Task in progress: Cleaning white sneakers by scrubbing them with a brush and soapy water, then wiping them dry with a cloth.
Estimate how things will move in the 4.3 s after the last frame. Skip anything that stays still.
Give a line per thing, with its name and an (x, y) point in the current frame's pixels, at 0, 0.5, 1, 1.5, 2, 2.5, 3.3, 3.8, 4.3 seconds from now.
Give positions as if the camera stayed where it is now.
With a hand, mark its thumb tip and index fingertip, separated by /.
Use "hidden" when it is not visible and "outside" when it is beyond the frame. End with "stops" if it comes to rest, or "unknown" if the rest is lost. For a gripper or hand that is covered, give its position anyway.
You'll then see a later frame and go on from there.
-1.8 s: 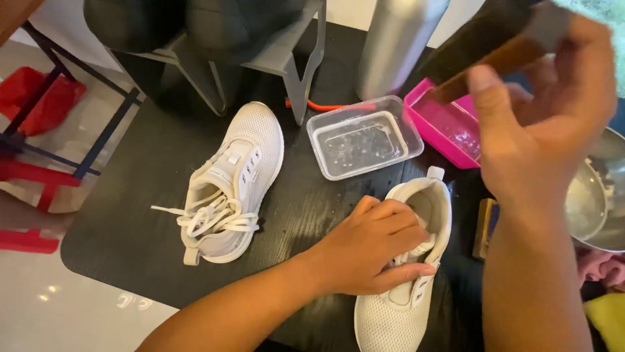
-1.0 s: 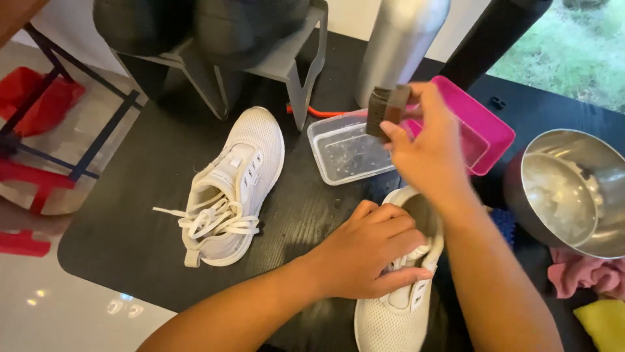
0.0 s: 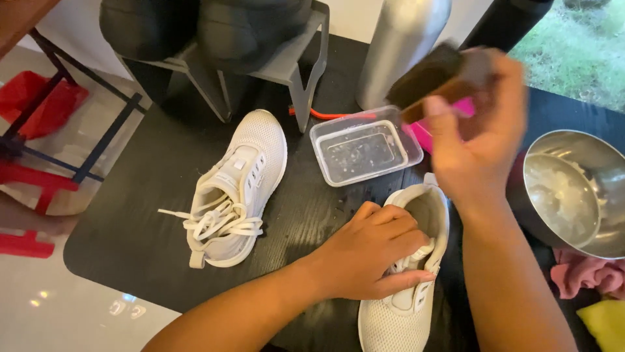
wooden shoe brush with dark bristles: (437, 80) (486, 75) (415, 97) (456, 78) (467, 86) (474, 278) (437, 305) (447, 312) (458, 271)
white sneaker without laces: (406, 272) (406, 274) (405, 273) (406, 277) (401, 282) (397, 284) (406, 279) (414, 275) (416, 282)
left hand: (430, 279)/(416, 249) (428, 280)/(419, 248) (427, 280)/(415, 250) (429, 282)/(417, 251) (420, 267)/(426, 258) (432, 266)/(416, 263) (430, 266)/(399, 274) (416, 239)/(389, 255) (423, 251)/(420, 261)
right hand: (434, 96)/(467, 61) (484, 87)/(532, 52) (409, 113)/(431, 77) (450, 91)/(483, 61) (487, 88)/(488, 53) (450, 337)/(471, 291) (407, 342)/(405, 305) (409, 336)/(419, 303) (428, 302)/(445, 268)

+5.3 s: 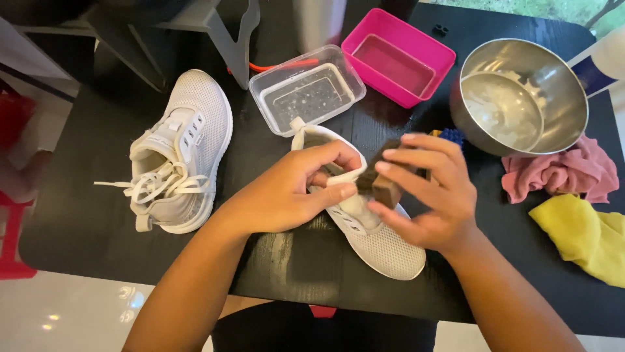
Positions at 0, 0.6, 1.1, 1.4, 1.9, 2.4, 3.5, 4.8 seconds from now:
wooden shoe brush with dark bristles: (393, 174) (391, 187) (388, 190) (383, 201) (384, 186) (393, 186) (394, 235) (377, 209)
left hand: (353, 186)/(357, 177) (341, 201)/(346, 199) (337, 202)/(337, 200) (339, 180)/(343, 199) (331, 170)/(380, 176) (350, 181)/(377, 165) (351, 172)/(333, 195) (351, 182)/(315, 201)
right hand: (368, 199)/(380, 168) (368, 226)/(386, 190) (357, 238)/(364, 207) (339, 241)/(348, 214) (346, 222)/(365, 210) (365, 219)/(382, 194) (360, 265)/(359, 240) (346, 247)/(353, 231)

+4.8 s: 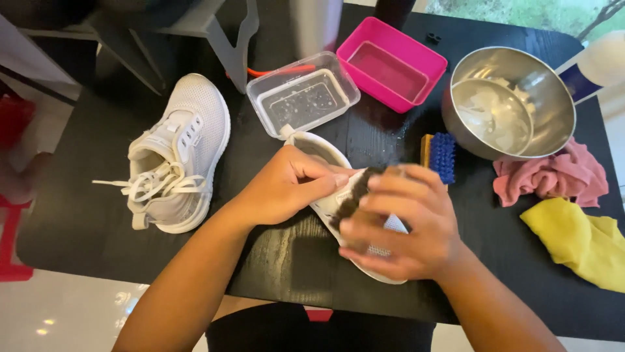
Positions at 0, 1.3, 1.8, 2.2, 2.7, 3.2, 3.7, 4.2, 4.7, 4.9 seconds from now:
wooden shoe brush with dark bristles: (369, 207) (370, 195) (381, 187) (383, 191) (395, 180) (391, 188) (370, 213) (360, 216) (364, 199) (357, 208)
left hand: (344, 181)/(309, 200) (348, 168)/(366, 191) (350, 175)/(347, 198) (347, 173)/(360, 186) (349, 187)/(352, 197) (347, 182)/(345, 199) (346, 182)/(343, 198) (344, 182)/(348, 198) (344, 180)/(346, 193) (348, 177)/(362, 180)
right hand: (339, 245)/(346, 228) (325, 229)/(347, 218) (354, 223)/(371, 195) (360, 223)/(371, 193) (371, 201)/(385, 176) (361, 222)/(377, 201) (336, 252)/(339, 246) (328, 259)/(335, 241) (329, 244)/(345, 223) (314, 235)/(333, 241)

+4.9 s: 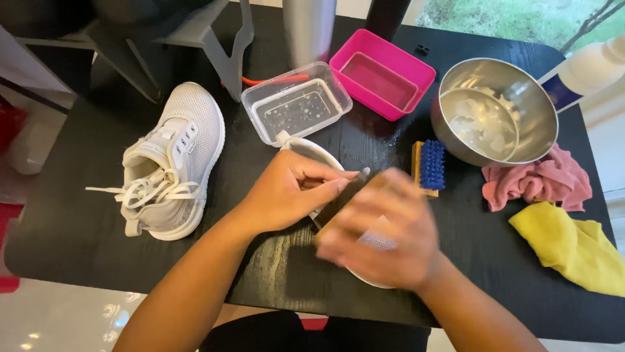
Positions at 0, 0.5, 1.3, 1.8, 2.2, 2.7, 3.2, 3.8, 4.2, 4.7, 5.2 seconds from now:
wooden shoe brush with dark bristles: (352, 213) (344, 214) (369, 211) (384, 194) (380, 203) (385, 203) (395, 207) (400, 204) (393, 196) (359, 218) (400, 177)
white sneaker without laces: (332, 207) (327, 202) (336, 210) (345, 207) (344, 203) (342, 198) (348, 201) (350, 203) (349, 204) (344, 196) (350, 204)
left hand: (343, 183)/(356, 186) (321, 161)/(364, 164) (346, 196)/(359, 173) (347, 179)/(365, 157) (359, 182)/(363, 188) (351, 174)/(364, 164) (350, 173)/(357, 159) (352, 177)/(350, 165) (353, 176)/(351, 166) (343, 173)/(364, 160) (348, 162)/(379, 149)
right hand: (310, 240)/(329, 246) (312, 246)/(314, 243) (345, 260)/(354, 235) (354, 241)/(367, 216) (354, 252)/(370, 208) (361, 237)/(373, 205) (379, 231)/(373, 205) (377, 222)/(382, 195) (366, 212)/(383, 185) (321, 242)/(334, 220) (377, 188)/(406, 151)

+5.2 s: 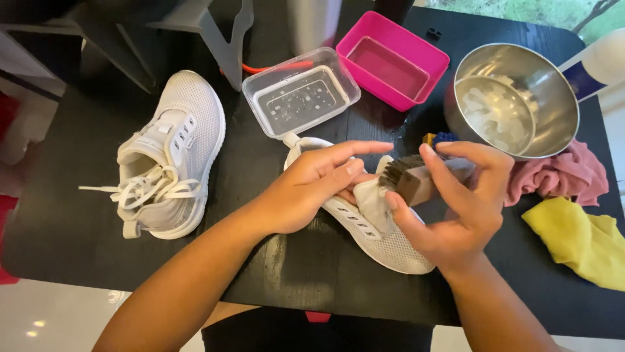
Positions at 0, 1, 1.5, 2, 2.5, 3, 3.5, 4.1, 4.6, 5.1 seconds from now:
wooden shoe brush with dark bristles: (415, 178) (417, 172) (393, 202) (395, 200) (420, 187) (415, 209) (420, 202) (377, 238) (423, 190) (425, 205)
white sneaker without laces: (361, 207) (363, 210) (356, 208) (364, 208) (369, 214) (372, 221) (384, 210) (363, 201) (380, 211) (373, 196)
left hand: (361, 163)/(393, 148) (360, 184)/(379, 149) (338, 186)/(392, 134) (363, 181)/(392, 129) (369, 182)/(381, 150) (379, 179)/(406, 146) (384, 183)/(410, 153) (382, 172)/(404, 144) (380, 176)/(398, 141) (375, 158)/(387, 128)
right hand: (390, 189)/(422, 150) (392, 182)/(409, 144) (365, 226)/(385, 185) (369, 217)/(389, 174) (391, 197)/(409, 165) (388, 246)/(394, 199) (399, 226)/(401, 184) (344, 280)/(352, 247) (387, 210)/(400, 182) (401, 229)/(396, 215)

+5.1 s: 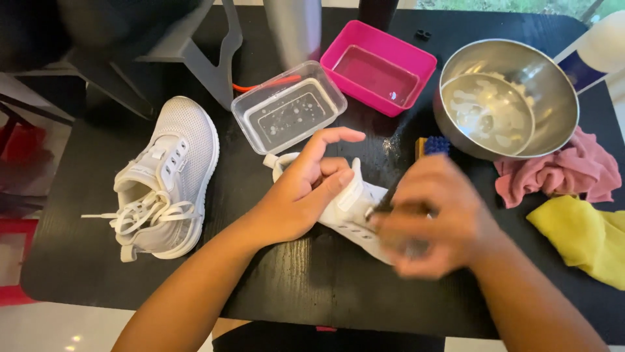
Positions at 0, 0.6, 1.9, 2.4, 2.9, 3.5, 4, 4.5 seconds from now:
wooden shoe brush with dark bristles: (405, 215) (409, 210) (369, 239) (405, 182) (374, 234) (392, 205) (364, 248) (378, 225)
left hand: (348, 172)/(361, 141) (353, 177)/(367, 149) (356, 180)/(367, 145) (360, 189)/(379, 155) (357, 194)/(373, 159) (354, 189)/(370, 153) stops
right hand: (384, 240)/(376, 227) (388, 226)/(385, 208) (337, 273)/(356, 249) (391, 204)/(413, 173) (359, 283)/(378, 247) (365, 229)/(397, 201) (347, 294)/(343, 271) (356, 257)/(365, 228)

